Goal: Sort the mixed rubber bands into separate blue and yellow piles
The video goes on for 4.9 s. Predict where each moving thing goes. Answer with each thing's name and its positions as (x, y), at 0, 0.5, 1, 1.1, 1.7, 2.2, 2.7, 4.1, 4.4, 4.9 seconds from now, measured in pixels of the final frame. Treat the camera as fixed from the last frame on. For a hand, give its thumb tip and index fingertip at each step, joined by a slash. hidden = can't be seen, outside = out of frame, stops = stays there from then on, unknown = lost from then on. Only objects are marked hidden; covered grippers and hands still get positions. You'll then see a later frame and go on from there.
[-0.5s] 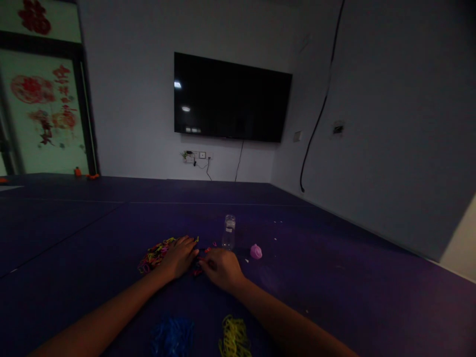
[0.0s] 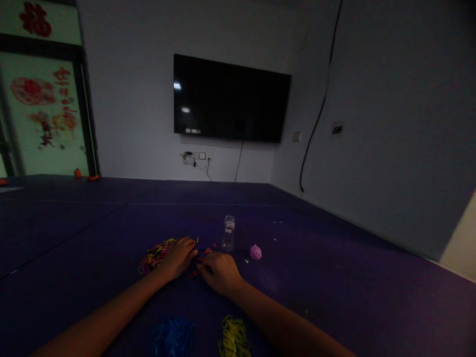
left hand: (196, 250)/(198, 250) (197, 252)/(201, 243) (199, 253)/(201, 245) (199, 253)/(201, 245) (200, 253)/(199, 243) (200, 252)/(200, 243) (198, 248)/(199, 246) (197, 250)/(202, 251) (193, 246)/(201, 241) (199, 261)/(204, 265)
right hand: (200, 267)/(202, 271) (208, 259)/(202, 257) (208, 260)/(202, 260) (208, 260)/(202, 260) (206, 260)/(200, 260) (207, 260)/(200, 260) (211, 258)/(204, 256) (212, 263)/(201, 257) (214, 256)/(204, 243) (204, 253)/(196, 261)

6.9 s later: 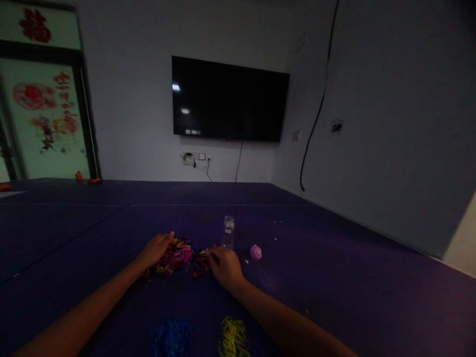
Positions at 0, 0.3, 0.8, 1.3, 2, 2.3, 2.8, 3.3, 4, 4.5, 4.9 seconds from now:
small bunch of yellow rubber bands: (204, 252) (203, 253) (203, 253) (205, 248) (206, 250) (204, 247) (234, 317) hidden hidden hidden hidden
right hand: (208, 253)/(203, 260) (208, 254)/(203, 260) (208, 253)/(203, 260) (209, 251)/(203, 254) (206, 255)/(205, 263) (208, 250)/(205, 258) (215, 241)/(209, 251) (214, 242)/(208, 253) (212, 246)/(211, 260) (209, 251)/(205, 259) (209, 251)/(205, 257)

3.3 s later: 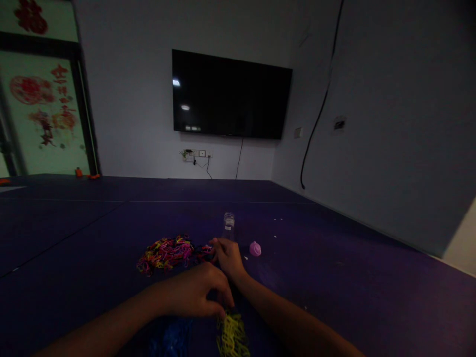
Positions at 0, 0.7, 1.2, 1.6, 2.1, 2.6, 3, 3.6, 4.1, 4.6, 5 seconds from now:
small bunch of yellow rubber bands: hidden hidden hidden hidden hidden (184, 243) (200, 252) hidden hidden hidden hidden
left hand: (225, 317)/(236, 315) (155, 248)/(159, 249) (156, 249)/(158, 253) (156, 247)/(158, 252) (159, 244)/(160, 249) (187, 245)/(183, 252) (198, 255)/(199, 261) (160, 232)/(156, 237) (165, 244)/(168, 246) (163, 245)/(168, 248) (167, 242)/(165, 245)
right hand: (214, 238)/(208, 249) (212, 242)/(210, 256) (209, 248)/(205, 255) (209, 247)/(204, 254) (208, 248)/(205, 256) (208, 248)/(203, 252) (204, 254)/(198, 255) (210, 250)/(202, 251) stops

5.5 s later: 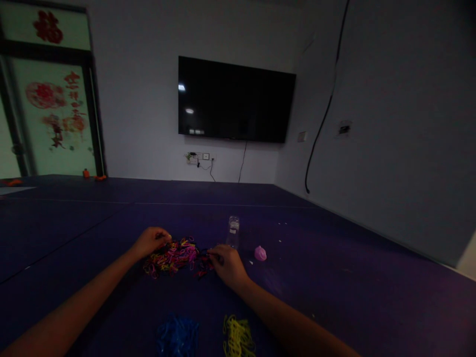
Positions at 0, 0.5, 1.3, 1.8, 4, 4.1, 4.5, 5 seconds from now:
left hand: (174, 238)/(170, 244) (172, 241)/(172, 245) (174, 241)/(175, 242) (198, 243)/(198, 243) (182, 246)/(189, 249) (182, 246)/(190, 249) (184, 245)/(190, 251) (183, 241)/(186, 243)

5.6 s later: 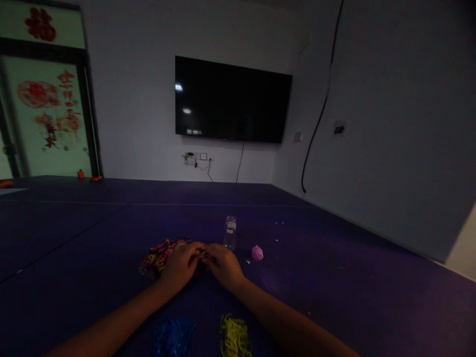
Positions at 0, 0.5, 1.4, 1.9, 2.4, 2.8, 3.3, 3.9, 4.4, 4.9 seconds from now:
small bunch of yellow rubber bands: (202, 253) (207, 252) (207, 252) (207, 252) (207, 253) (206, 252) (203, 255) (203, 257) (234, 318) hidden
left hand: (196, 255)/(204, 250) (189, 246)/(193, 244) (187, 250)/(193, 256) (188, 252)/(194, 253) (188, 253)/(192, 259) (187, 249)/(197, 248) (193, 263)/(202, 266) (195, 265)/(206, 263) (233, 313)/(244, 327) (226, 285)/(228, 287)
right hand: (205, 262)/(198, 251) (209, 254)/(205, 262) (208, 255)/(204, 262) (206, 255)/(203, 262) (207, 255)/(204, 261) (208, 254)/(203, 258) (204, 260)/(198, 264) (202, 263)/(199, 267) (215, 242)/(209, 261) (214, 243)/(208, 259)

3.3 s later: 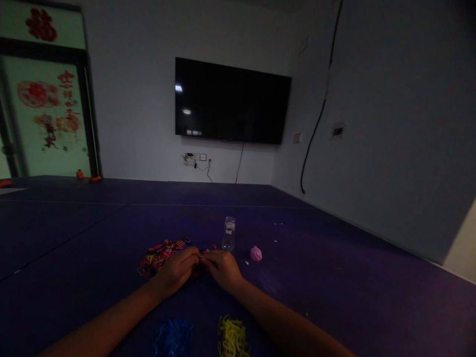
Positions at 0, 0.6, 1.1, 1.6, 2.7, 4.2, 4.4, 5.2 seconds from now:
small bunch of yellow rubber bands: (202, 256) (202, 258) (232, 319) hidden hidden hidden hidden hidden
left hand: (191, 263)/(201, 266) (194, 265)/(204, 264) (231, 313)/(242, 328) (224, 285)/(226, 287) (173, 241)/(171, 250) (169, 240)/(167, 246) (177, 248)/(174, 253) (202, 256)/(205, 259)
right hand: (203, 261)/(197, 264) (201, 263)/(198, 267) (214, 243)/(208, 262) (213, 244)/(206, 259) (212, 245)/(208, 264) (203, 259)/(204, 268) stops

